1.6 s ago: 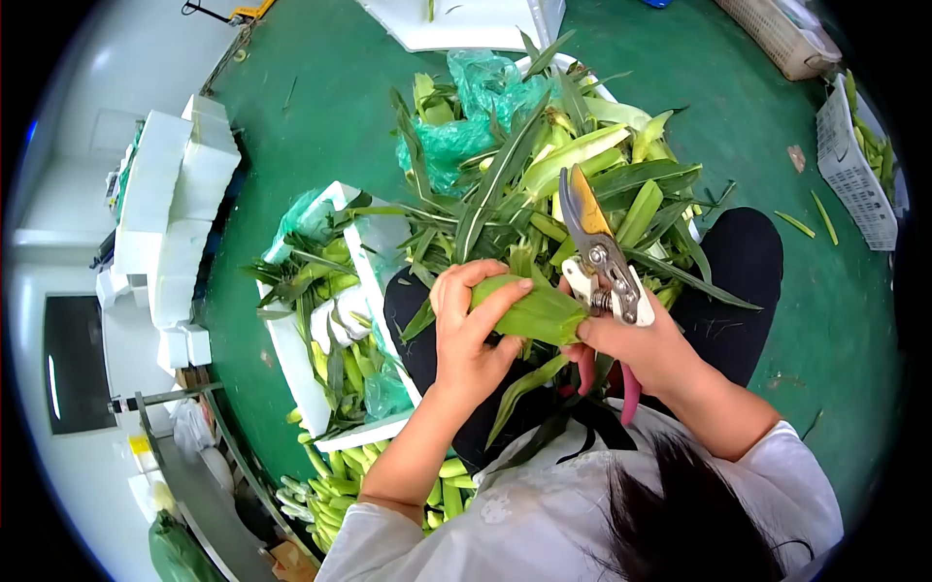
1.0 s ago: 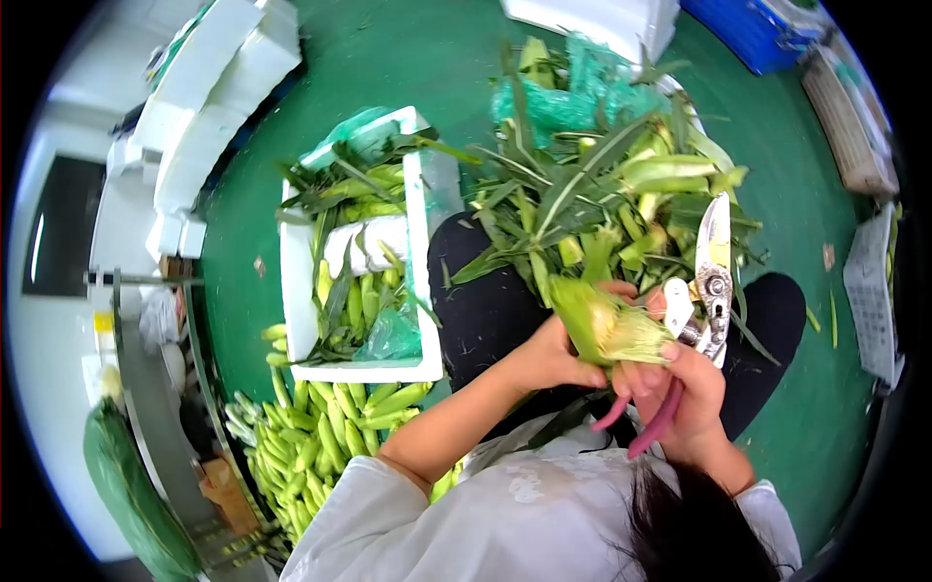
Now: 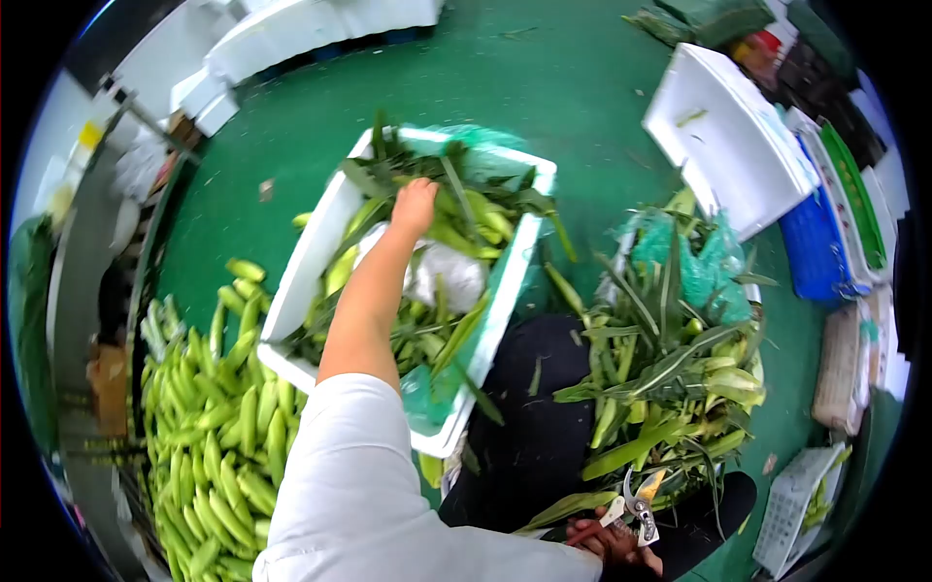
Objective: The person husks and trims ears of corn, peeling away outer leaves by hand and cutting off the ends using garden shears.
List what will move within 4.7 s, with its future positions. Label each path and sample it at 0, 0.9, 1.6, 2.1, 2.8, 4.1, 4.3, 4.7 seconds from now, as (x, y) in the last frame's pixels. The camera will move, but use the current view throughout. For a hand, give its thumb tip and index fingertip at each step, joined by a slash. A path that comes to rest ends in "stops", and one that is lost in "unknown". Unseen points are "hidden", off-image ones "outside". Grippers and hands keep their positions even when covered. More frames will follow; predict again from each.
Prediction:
garden shears with pink handles: (635, 509) (667, 455) (713, 487) (742, 495) (724, 490) (695, 529) (687, 541) (727, 498)
ear of corn: hidden (573, 359) (685, 469) (688, 466) (673, 454) (664, 506) (649, 519) (670, 526)
left hand: (428, 197)/(436, 187) (538, 442)/(542, 386) (676, 503)/(643, 489) (672, 498)/(678, 452) (682, 425)/(695, 401) (644, 537)/(668, 483) (626, 537)/(656, 496) (653, 531)/(694, 497)
right hand: (616, 537)/(588, 506) (642, 483)/(674, 421) (696, 508)/(714, 477) (729, 507)/(757, 474) (699, 509)/(717, 475) (676, 558)/(682, 520) (672, 570)/(680, 518) (715, 506)/(712, 494)

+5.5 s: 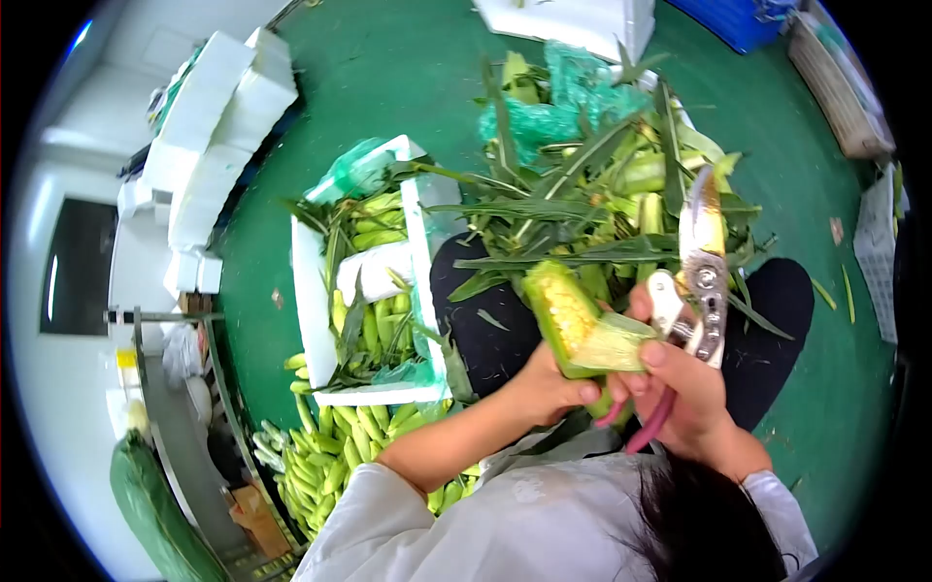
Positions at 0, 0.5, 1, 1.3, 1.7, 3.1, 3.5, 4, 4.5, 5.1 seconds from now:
garden shears with pink handles: (695, 298) (512, 310) (581, 398) (646, 218) (633, 204) (562, 313) (732, 236) (860, 156) (626, 337) (593, 345)
ear of corn: (571, 323) (419, 388) hidden hidden hidden hidden hidden hidden hidden hidden
white wrapped ice pack: (374, 271) (374, 271) (374, 271) (370, 273) (382, 275) (344, 275) (747, 173) hidden hidden hidden
left hand: (600, 397)/(615, 316) (410, 423)/(386, 381) (325, 446)/(322, 438) (402, 276)/(404, 261) (424, 276)/(422, 260) (360, 364)/(311, 337) unknown
right hand: (643, 354)/(633, 314) (505, 346)/(500, 320) (584, 405)/(579, 378) (638, 231)/(637, 200) (625, 211)/(633, 191) (535, 317)/(515, 353) unknown

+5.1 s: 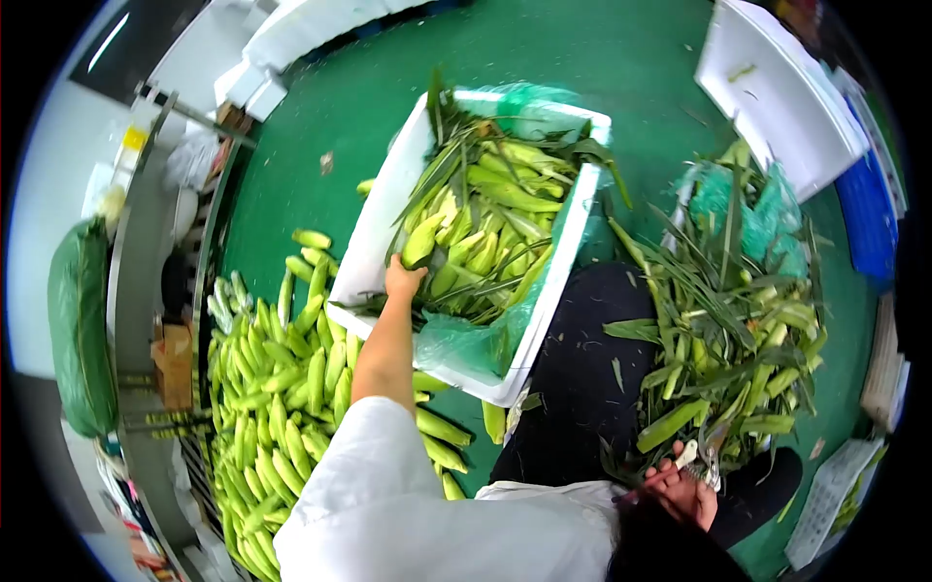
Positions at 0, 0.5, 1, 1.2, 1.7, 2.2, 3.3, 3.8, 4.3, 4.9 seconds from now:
garden shears with pink handles: (702, 463) (776, 441) (773, 475) (796, 473) (789, 483) (780, 474) (747, 493) (802, 470) (796, 482) (652, 466)
ear of corn: (421, 240) (774, 386) (767, 426) (797, 446) (812, 433) (702, 438) (752, 477) (783, 465) (734, 475) (290, 400)
left hand: (433, 267)/(404, 253) (715, 425)/(732, 357) (715, 444)/(739, 392) (760, 438)/(794, 409) (800, 400)/(792, 384) (725, 402)/(714, 369) (703, 488)/(732, 447) (730, 437)/(771, 414) (691, 490)/(716, 439) (321, 425)/(315, 422)
right hand: (706, 484)/(683, 444) (750, 464)/(794, 405) (762, 486)/(770, 475) (786, 484)/(812, 454) (772, 483)/(792, 467) (753, 490)/(793, 454) (732, 517)/(739, 478) (778, 487)/(774, 471) (762, 499)/(768, 469) (639, 490)/(625, 454)

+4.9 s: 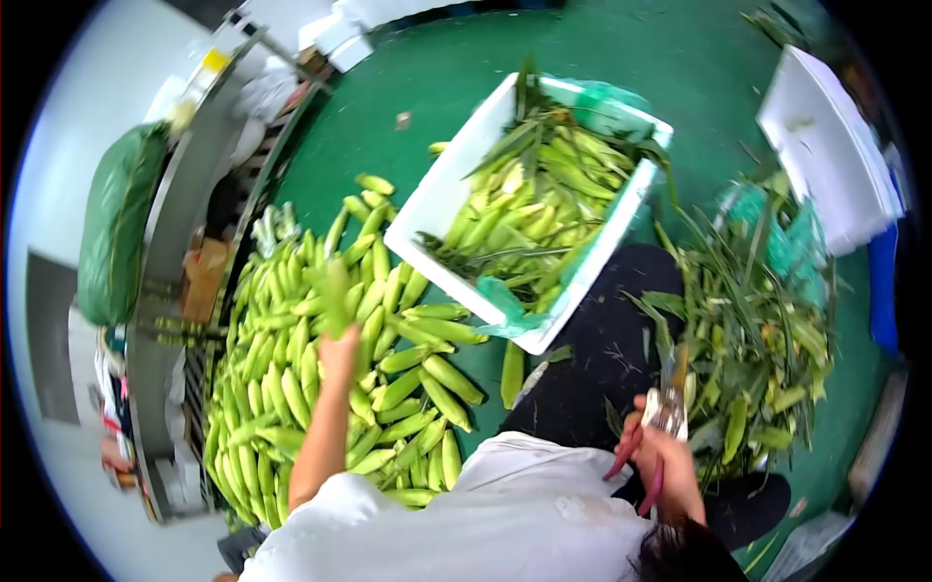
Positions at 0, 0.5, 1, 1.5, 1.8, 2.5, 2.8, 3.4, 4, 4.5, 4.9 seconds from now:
garden shears with pink handles: (667, 412) (689, 445) (744, 417) (749, 433) (767, 416) (824, 410) (843, 351) (753, 423) (789, 402) (750, 425) (755, 454)
ear of corn: hidden hidden (479, 216) (624, 214) (730, 369) (766, 403) (754, 322) (742, 377) (544, 272) hidden hidden
left hand: (356, 331)/(348, 330) (439, 214)/(437, 217) (486, 248)/(462, 237) (600, 218)/(612, 231) (714, 377)/(712, 357) (740, 429)/(740, 382) (756, 352)/(761, 311) (758, 399)/(755, 334) (544, 269)/(567, 260) (287, 280)/(291, 274) (484, 232)/(462, 230)
right hand: (653, 430)/(643, 400) (653, 476)/(642, 456) (729, 445)/(708, 429) (722, 453)/(736, 411) (743, 438)/(779, 389) (805, 413)/(812, 386) (832, 363)/(842, 349) (742, 434)/(738, 404) (779, 410)/(760, 398) (767, 436)/(744, 414) (753, 462)/(750, 439)

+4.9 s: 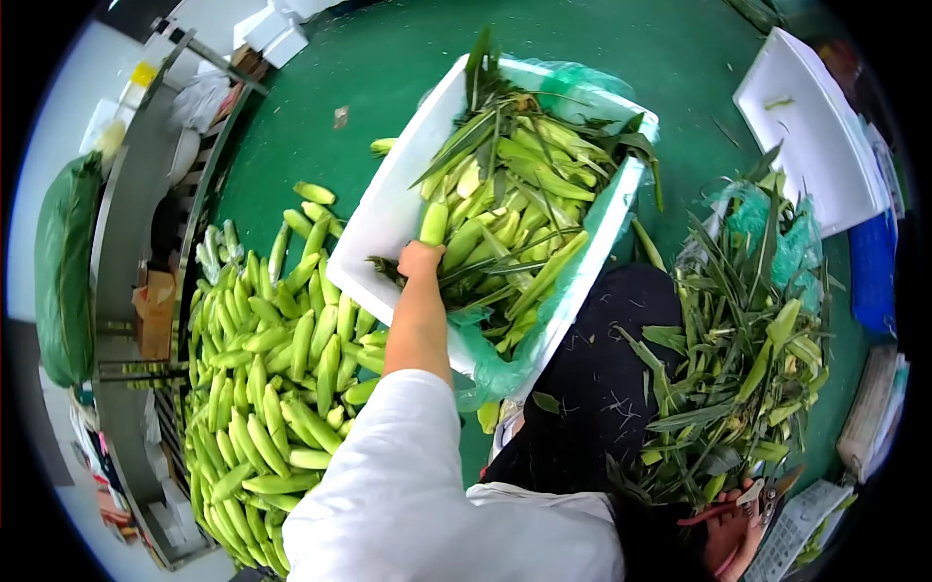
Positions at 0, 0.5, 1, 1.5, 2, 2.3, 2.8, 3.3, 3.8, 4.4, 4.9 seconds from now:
garden shears with pink handles: (757, 498) (724, 443) (774, 504) (751, 487) (788, 478) (752, 491) (747, 495) (672, 469) (724, 492) (761, 465) (767, 488)
ear of corn: (433, 227) (662, 362) (715, 438) (766, 416) (731, 414) (726, 488) (477, 386) hidden hidden hidden hidden
ear of corn: hidden hidden hidden hidden hidden hidden hidden hidden (458, 198) (732, 438) (777, 479)
left hand: (441, 248)/(415, 246) (626, 422)/(633, 356) (688, 478)/(697, 431) (750, 437)/(750, 410) (757, 402)/(750, 376) (751, 486)/(730, 473) (440, 376)/(495, 369) (288, 284)/(292, 272) (463, 211)/(452, 214) (735, 463)/(712, 431) (804, 476)/(825, 461)
right hand: (756, 512)/(751, 477) (697, 471)/(734, 406) (752, 510)/(773, 490) (731, 490)/(763, 467) (767, 490)/(801, 467) (727, 519)/(761, 461) (739, 514)/(725, 483) (663, 493)/(652, 460) (714, 512)/(709, 477) (742, 481)/(768, 454) (746, 507)/(766, 473)

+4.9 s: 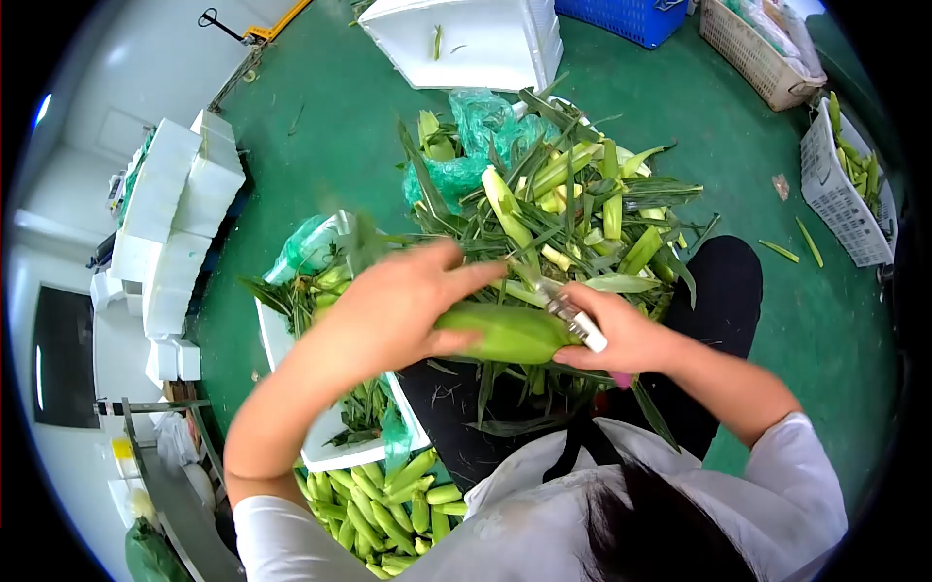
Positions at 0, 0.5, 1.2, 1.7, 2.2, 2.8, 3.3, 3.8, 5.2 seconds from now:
garden shears with pink handles: (577, 319) (620, 312) (578, 336) (600, 312) (556, 307) (575, 354) (535, 356) (485, 175) (606, 196)
ear of corn: (498, 333) (457, 331) (485, 360) (506, 345) (501, 344) (491, 369) hidden hidden hidden
pile of corn husks: (561, 218) (561, 218) (561, 218) (561, 218) (561, 218) (561, 218) (547, 250) (527, 229) (484, 249)
left hand: (474, 316)/(492, 271) (425, 304)/(471, 280) (476, 379)/(495, 341) (506, 384)/(510, 328) (515, 365)/(499, 316) (521, 419)/(536, 341) (346, 562)/(355, 561) (373, 296)/(337, 273) (373, 382)/(367, 388)
right hand: (561, 360)/(557, 313) (589, 350)/(596, 308) (573, 377)/(567, 354) (577, 356)/(575, 339) (526, 349)/(520, 311) (527, 407)/(527, 357) (561, 336)/(538, 323) (495, 188)/(476, 167) (601, 198)/(579, 176)

